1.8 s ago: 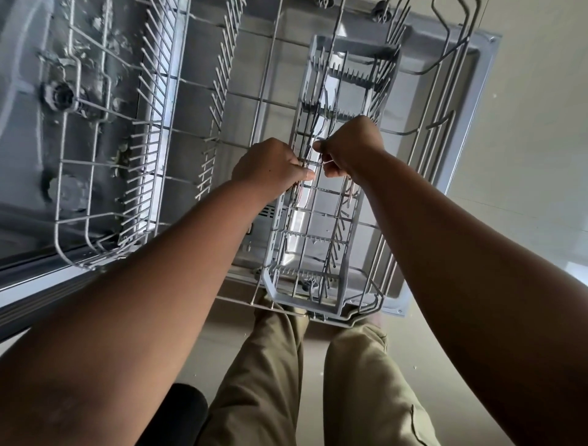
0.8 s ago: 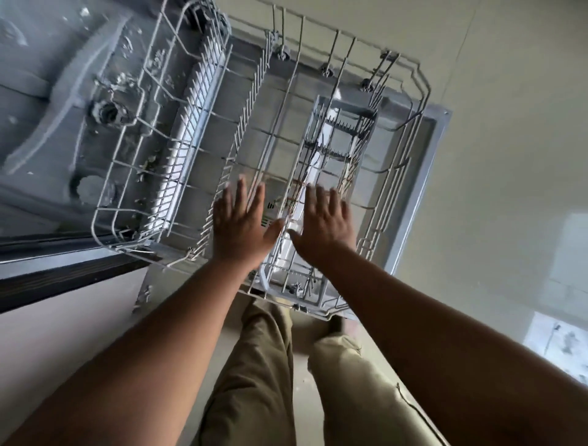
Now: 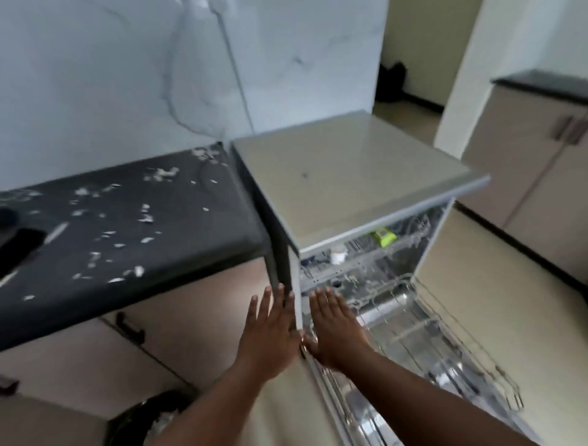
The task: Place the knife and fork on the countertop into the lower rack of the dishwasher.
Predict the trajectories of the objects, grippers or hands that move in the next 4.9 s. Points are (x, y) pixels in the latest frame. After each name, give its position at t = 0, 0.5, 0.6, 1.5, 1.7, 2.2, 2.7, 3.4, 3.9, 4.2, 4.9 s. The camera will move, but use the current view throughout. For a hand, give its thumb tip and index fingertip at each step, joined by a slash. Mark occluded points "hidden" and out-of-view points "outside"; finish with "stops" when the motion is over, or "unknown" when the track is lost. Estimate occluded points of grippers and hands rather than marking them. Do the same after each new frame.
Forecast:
metal table knife: hidden (42, 253) (42, 253) (42, 253) (47, 256) (51, 257) (61, 231) (190, 265) (365, 347) (429, 391) (427, 419)
left hand: (301, 336)/(290, 307) (61, 298)/(25, 259) (29, 299)/outside (35, 264)/(24, 265) (37, 268)/(29, 262) (37, 269)/(31, 266) (45, 249)/(42, 251) (173, 285)/(178, 273) (342, 316)/(342, 282) (405, 355)/(404, 313) (420, 403)/(421, 373)
right hand: (299, 328)/(314, 286) (79, 294)/(99, 231) (31, 299)/(48, 236) (58, 233)/(51, 232) (58, 230)/(49, 231) (62, 233)/(49, 232) (60, 213)/(84, 208) (183, 264)/(177, 273) (361, 343)/(359, 348) (429, 391)/(431, 390) (433, 410)/(430, 415)

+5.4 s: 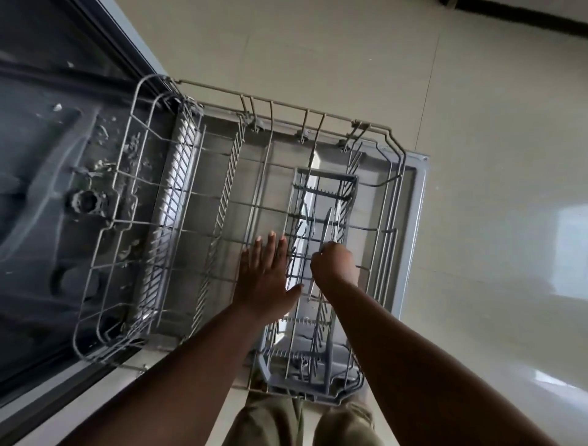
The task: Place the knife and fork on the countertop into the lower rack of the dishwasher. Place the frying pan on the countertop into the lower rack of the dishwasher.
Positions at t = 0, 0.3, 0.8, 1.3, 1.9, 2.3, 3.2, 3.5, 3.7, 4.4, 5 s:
left hand: (302, 278)/(281, 231) (302, 279)/(280, 232) (291, 308)/(260, 262) (272, 377)/(207, 329) unknown
right hand: (321, 257)/(317, 259) (318, 258)/(314, 257) (309, 266)/(319, 248) (267, 377)/(277, 303) unknown

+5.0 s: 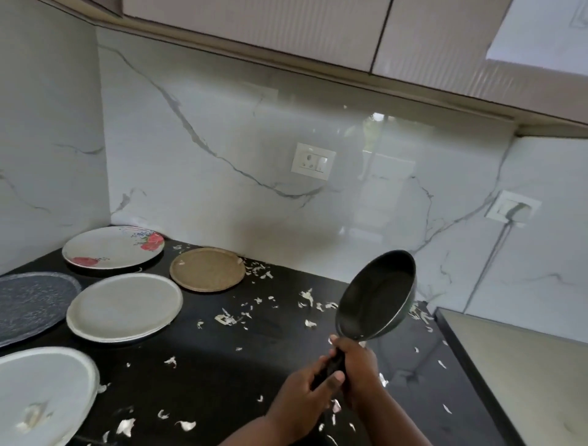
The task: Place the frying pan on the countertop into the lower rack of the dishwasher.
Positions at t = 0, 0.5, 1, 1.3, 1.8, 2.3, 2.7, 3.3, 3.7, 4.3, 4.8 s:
black and teal frying pan: (374, 299) (557, 411) outside outside outside outside outside outside outside outside outside
left hand: (341, 374)/(343, 355) outside outside outside outside outside outside outside outside outside outside
right hand: (328, 344)/(333, 349) outside outside outside outside outside outside outside outside outside outside

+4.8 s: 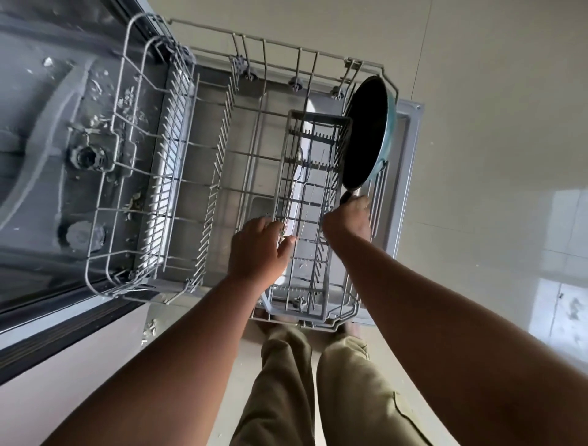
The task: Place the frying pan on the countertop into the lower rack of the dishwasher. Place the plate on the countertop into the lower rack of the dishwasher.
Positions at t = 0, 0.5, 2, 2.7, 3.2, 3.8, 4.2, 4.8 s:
left hand: (290, 236)/(280, 223) (248, 278)/(203, 243) unknown
right hand: (344, 216)/(357, 201) (278, 283)/(268, 233) unknown

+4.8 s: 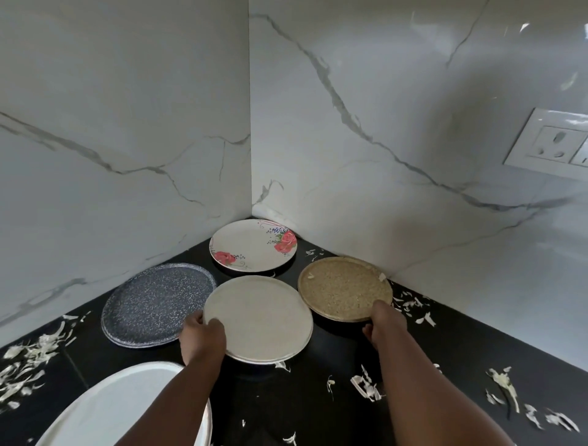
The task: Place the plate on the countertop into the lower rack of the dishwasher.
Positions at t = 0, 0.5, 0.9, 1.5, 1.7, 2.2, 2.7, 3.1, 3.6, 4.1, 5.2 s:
small white plate: (258, 319) (239, 314) (268, 339) outside outside hidden hidden hidden hidden hidden hidden
tan speckled plate: (345, 289) (388, 267) (413, 340) hidden hidden hidden hidden hidden hidden hidden hidden
left hand: (213, 325)/(209, 315) (195, 311)/(185, 305) (218, 355)/(221, 341) outside unknown
right hand: (372, 308)/(373, 311) (405, 319)/(393, 308) (478, 368)/(481, 368) unknown

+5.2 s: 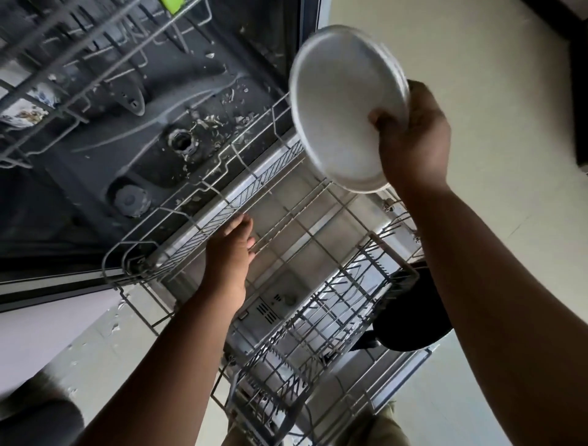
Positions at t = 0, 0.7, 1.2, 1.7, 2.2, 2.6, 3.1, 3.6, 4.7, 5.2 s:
small white plate: (349, 109) (339, 124) (322, 147) (325, 152) (325, 152) (325, 152) (325, 152) hidden hidden hidden
left hand: (247, 218)/(246, 211) (258, 249)/(258, 239) (261, 257)/(259, 246) (246, 251)/(238, 236) outside unknown
right hand: (379, 117)/(384, 94) (369, 133)/(375, 114) (341, 148)/(347, 132) (338, 203)/(358, 150) outside/(117, 360) unknown

